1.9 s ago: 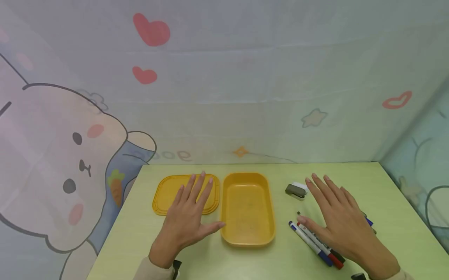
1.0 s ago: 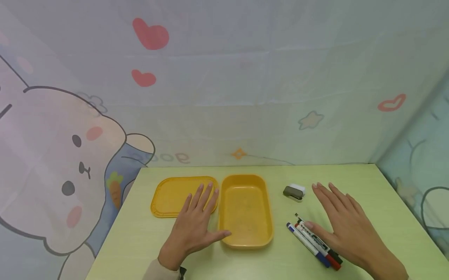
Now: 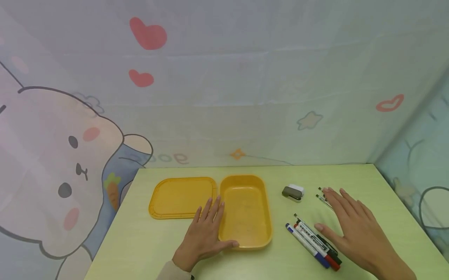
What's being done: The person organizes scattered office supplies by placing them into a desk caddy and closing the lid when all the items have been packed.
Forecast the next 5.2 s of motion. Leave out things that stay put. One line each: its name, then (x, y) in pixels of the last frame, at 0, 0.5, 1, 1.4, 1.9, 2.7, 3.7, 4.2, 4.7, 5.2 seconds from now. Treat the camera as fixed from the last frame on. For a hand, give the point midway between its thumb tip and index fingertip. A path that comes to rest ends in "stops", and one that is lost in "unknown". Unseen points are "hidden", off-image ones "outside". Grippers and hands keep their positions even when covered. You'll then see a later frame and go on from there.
black gel pen: (316, 234) (316, 234) (316, 234) (316, 234) (316, 234) (316, 234) (316, 234) (318, 232) (324, 223) (326, 213)
right hand: (312, 203) (316, 207) (317, 211) (318, 215) (320, 216) (322, 220) (315, 229) (317, 234) (322, 220) (326, 206)

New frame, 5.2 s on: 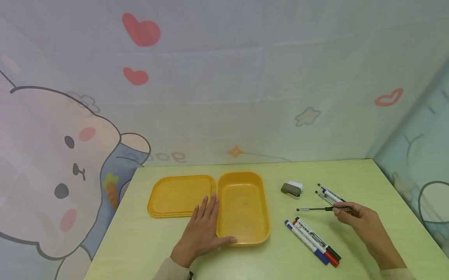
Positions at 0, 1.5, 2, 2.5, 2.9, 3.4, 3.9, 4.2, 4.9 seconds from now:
black gel pen: (325, 209) (314, 194) (305, 194) (293, 194) (283, 195) (273, 197) (263, 200) (258, 201) (247, 206)
right hand: (325, 203) (315, 186) (305, 182) (292, 179) (282, 179) (272, 180) (261, 182) (255, 183) (243, 188)

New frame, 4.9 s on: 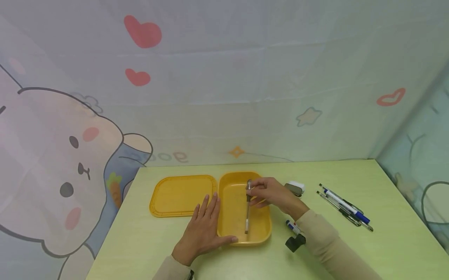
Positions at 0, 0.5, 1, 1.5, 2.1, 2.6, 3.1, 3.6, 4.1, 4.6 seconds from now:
black gel pen: (248, 206) (240, 210) (237, 210) (234, 213) (226, 217) stops
right hand: (244, 188) (237, 191) (234, 192) (232, 194) (233, 195) (235, 195) (240, 194) (246, 193) (256, 192) (271, 192)

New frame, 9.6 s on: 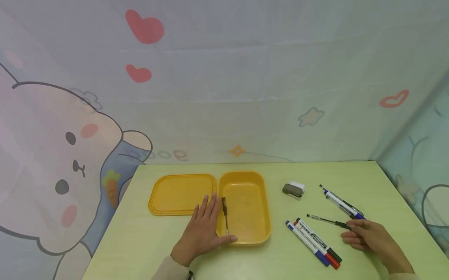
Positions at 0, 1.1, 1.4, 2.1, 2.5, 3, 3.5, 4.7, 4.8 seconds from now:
black gel pen: (335, 222) (328, 223) (329, 221) (332, 213) (339, 214) (342, 214) (343, 211) (333, 203) (331, 203)
right hand: (340, 218) (332, 227) (331, 227) (337, 214) (342, 208) (344, 206) (343, 203) (333, 193) (331, 193)

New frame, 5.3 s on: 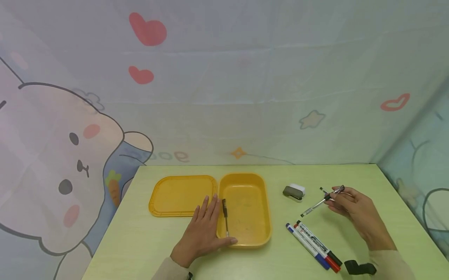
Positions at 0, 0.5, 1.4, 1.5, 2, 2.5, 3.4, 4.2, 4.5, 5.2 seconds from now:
black gel pen: (323, 201) (313, 198) (297, 197) (295, 197) (287, 197) (279, 199) (267, 205) (260, 208) (259, 208) (249, 214)
right hand: (323, 190) (313, 185) (296, 181) (294, 181) (287, 181) (278, 183) (266, 187) (259, 188) (258, 189) (248, 193)

